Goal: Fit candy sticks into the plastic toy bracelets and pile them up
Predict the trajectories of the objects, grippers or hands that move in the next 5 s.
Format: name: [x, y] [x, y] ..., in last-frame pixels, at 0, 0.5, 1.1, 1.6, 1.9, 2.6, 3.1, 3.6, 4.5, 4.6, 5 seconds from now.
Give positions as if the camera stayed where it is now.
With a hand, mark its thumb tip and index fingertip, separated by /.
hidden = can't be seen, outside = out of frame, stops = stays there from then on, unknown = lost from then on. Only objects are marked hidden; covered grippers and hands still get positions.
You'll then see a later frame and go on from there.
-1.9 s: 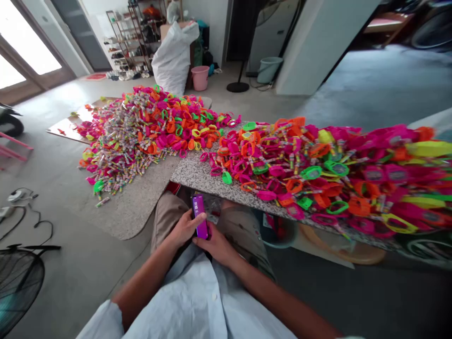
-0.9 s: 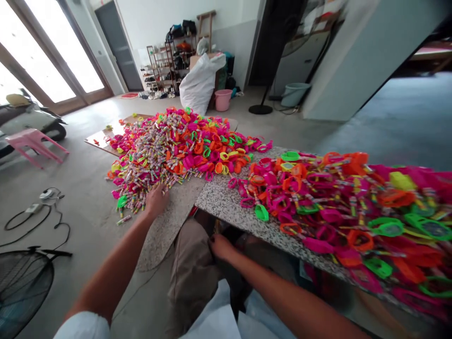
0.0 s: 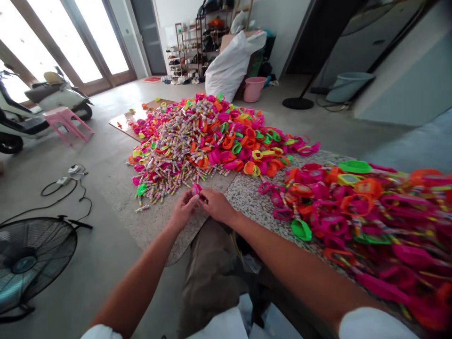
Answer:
pink plastic toy bracelet: [196, 189] [170, 207] [203, 224] [233, 230] [240, 234] [249, 236] [250, 237] [248, 232] [250, 237] [249, 236] [240, 244]
wrapped candy stick: hidden hidden [221, 224] [259, 246] [259, 252] [254, 253] [262, 257] [264, 254] [270, 253] [270, 253] [271, 267]
left hand: [197, 195]/[196, 192] [177, 213]/[173, 210] [199, 218]/[204, 225] [233, 232]/[234, 227] [241, 239]/[241, 229] [255, 251]/[252, 231] [262, 261]/[248, 231] [264, 257]/[244, 227] [267, 258]/[251, 238] [268, 257]/[251, 238] [253, 265]/[243, 252]
right hand: [197, 199]/[198, 200] [198, 177]/[199, 173] [221, 233]/[219, 225] [263, 254]/[254, 245] [263, 261]/[254, 249] [259, 262]/[249, 250] [264, 261]/[253, 253] [271, 260]/[257, 250] [272, 264]/[261, 250] [273, 263]/[261, 249] [270, 268]/[259, 256]

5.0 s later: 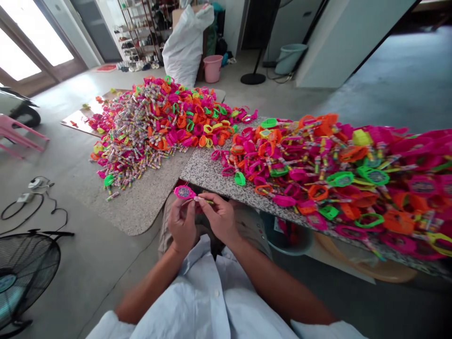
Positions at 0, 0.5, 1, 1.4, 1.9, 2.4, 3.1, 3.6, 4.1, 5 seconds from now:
pink plastic toy bracelet: [184, 192] [187, 201] [189, 204] [195, 191] hidden hidden hidden hidden hidden hidden
wrapped candy stick: [203, 200] [199, 202] [200, 203] [209, 192] hidden hidden hidden hidden hidden hidden
orange plastic toy bracelet: hidden hidden hidden hidden hidden [200, 141] [154, 172] [147, 184] [150, 188] [176, 183]
wrapped candy stick: hidden hidden hidden hidden hidden hidden hidden hidden [175, 154] [188, 187]
left hand: [192, 202]/[188, 198] [190, 207]/[192, 197] [194, 209]/[195, 206] [195, 200]/[190, 181] [161, 171]/[160, 166] [165, 172]/[165, 168] [156, 172]/[160, 175] [151, 185]/[152, 186] [154, 191]/[156, 191] [182, 191]/[184, 185]
right hand: [199, 199]/[197, 197] [197, 206]/[190, 202] [196, 206]/[192, 205] [210, 189]/[206, 187] unknown

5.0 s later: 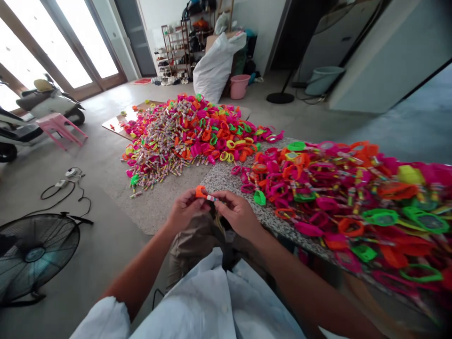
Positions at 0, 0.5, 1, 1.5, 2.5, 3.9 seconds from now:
orange plastic toy bracelet: [201, 192] [205, 194] [195, 193] [197, 202] [196, 204] [208, 206]
wrapped candy stick: [211, 198] [221, 198] [216, 197] [217, 203] [217, 208] [226, 213]
left hand: [206, 201]/[207, 195] [210, 202]/[208, 198] [194, 192]/[195, 195] [204, 210]/[198, 206] [207, 212]/[201, 203] [219, 217]/[216, 210]
right hand: [215, 202]/[210, 198] [222, 200]/[220, 197] [215, 201]/[214, 196] [216, 207]/[213, 202] [214, 209]/[210, 206] [222, 213]/[220, 214]

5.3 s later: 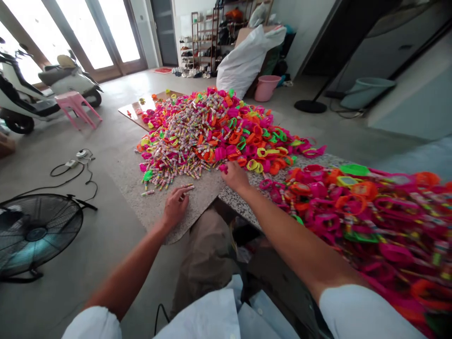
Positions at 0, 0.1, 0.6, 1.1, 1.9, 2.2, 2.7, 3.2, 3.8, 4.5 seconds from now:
pink plastic toy bracelet: [223, 169] [205, 178] [166, 205] [169, 208] [199, 217] [211, 220] [220, 227] [222, 233] [417, 159] hidden
wrapped candy stick: [187, 188] [188, 189] [187, 188] [185, 187] [215, 220] [232, 225] [231, 233] [240, 233] [438, 172] hidden
left hand: [189, 194]/[192, 189] [195, 195]/[194, 186] [171, 204]/[168, 202] [175, 210]/[172, 204] [210, 221]/[206, 212] [222, 224]/[219, 212] [231, 236]/[229, 222] [231, 236]/[231, 231] [185, 184]/[185, 179] [188, 185]/[193, 179]
right hand: [223, 172]/[223, 169] [208, 180]/[208, 179] [190, 187]/[187, 185] [188, 190]/[187, 187] [217, 220]/[220, 215] [236, 226]/[237, 223] [243, 225]/[240, 227] [245, 229]/[240, 229] [425, 177]/[426, 166] [228, 182]/[225, 181]

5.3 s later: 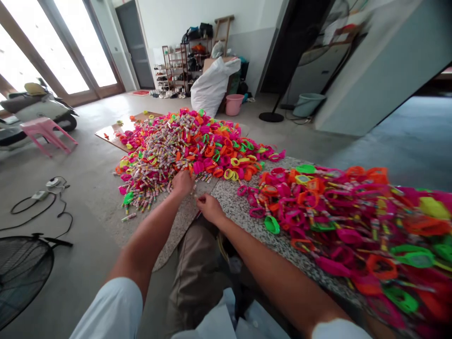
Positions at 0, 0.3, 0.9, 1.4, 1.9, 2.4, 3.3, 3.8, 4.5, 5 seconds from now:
orange plastic toy bracelet: [189, 172] [181, 175] [199, 225] [215, 242] [214, 234] [221, 243] [219, 246] [224, 252] [228, 263] [235, 242]
wrapped candy stick: [197, 198] [231, 223] [217, 231] [235, 243] [229, 235] [235, 235] [243, 255] [249, 260] [254, 262] [255, 244]
left hand: [195, 176]/[192, 176] [184, 179]/[181, 182] [193, 220]/[204, 227] [215, 235]/[217, 233] [220, 232]/[220, 243] [226, 253]/[230, 230] [227, 251]/[223, 248] [230, 257]/[229, 254] [239, 266]/[234, 266] [235, 252]/[232, 233]
right hand: [197, 200]/[197, 202] [231, 223]/[234, 222] [220, 237]/[215, 228] [237, 249]/[231, 242] [231, 241]/[223, 232] [227, 239]/[226, 232] [238, 257]/[234, 251] [240, 257]/[239, 259] [252, 259]/[246, 261] [261, 236]/[257, 240]

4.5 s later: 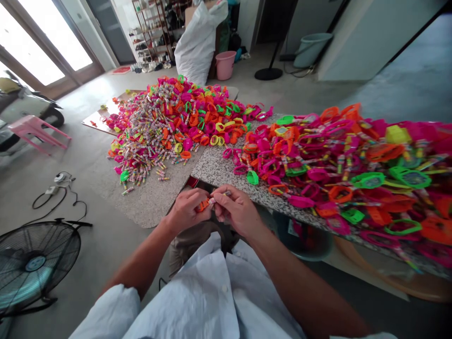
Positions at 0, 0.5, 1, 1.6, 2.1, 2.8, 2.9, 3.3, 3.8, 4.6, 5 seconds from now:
orange plastic toy bracelet: [203, 204] [211, 190] hidden hidden hidden hidden hidden hidden hidden hidden hidden
wrapped candy stick: [218, 197] [224, 186] hidden hidden hidden hidden hidden hidden hidden hidden hidden
orange plastic toy bracelet: [186, 154] [186, 154] [185, 157] [153, 177] [148, 191] [181, 186] [183, 186] [184, 188] [195, 193] stops
wrapped candy stick: hidden hidden hidden [180, 161] [184, 164] [200, 188] [201, 188] [199, 191] [201, 178] [202, 190] [205, 195]
left hand: [212, 204]/[208, 206] [213, 199]/[210, 186] [187, 162]/[188, 158] [149, 173]/[159, 176] [146, 194]/[154, 189] [180, 191]/[186, 186] [183, 192]/[190, 188] [190, 193]/[192, 193] [191, 187]/[198, 192] [199, 202]/[193, 195] [202, 204]/[198, 196]
right hand: [214, 193]/[215, 198] [227, 179]/[227, 185] unknown

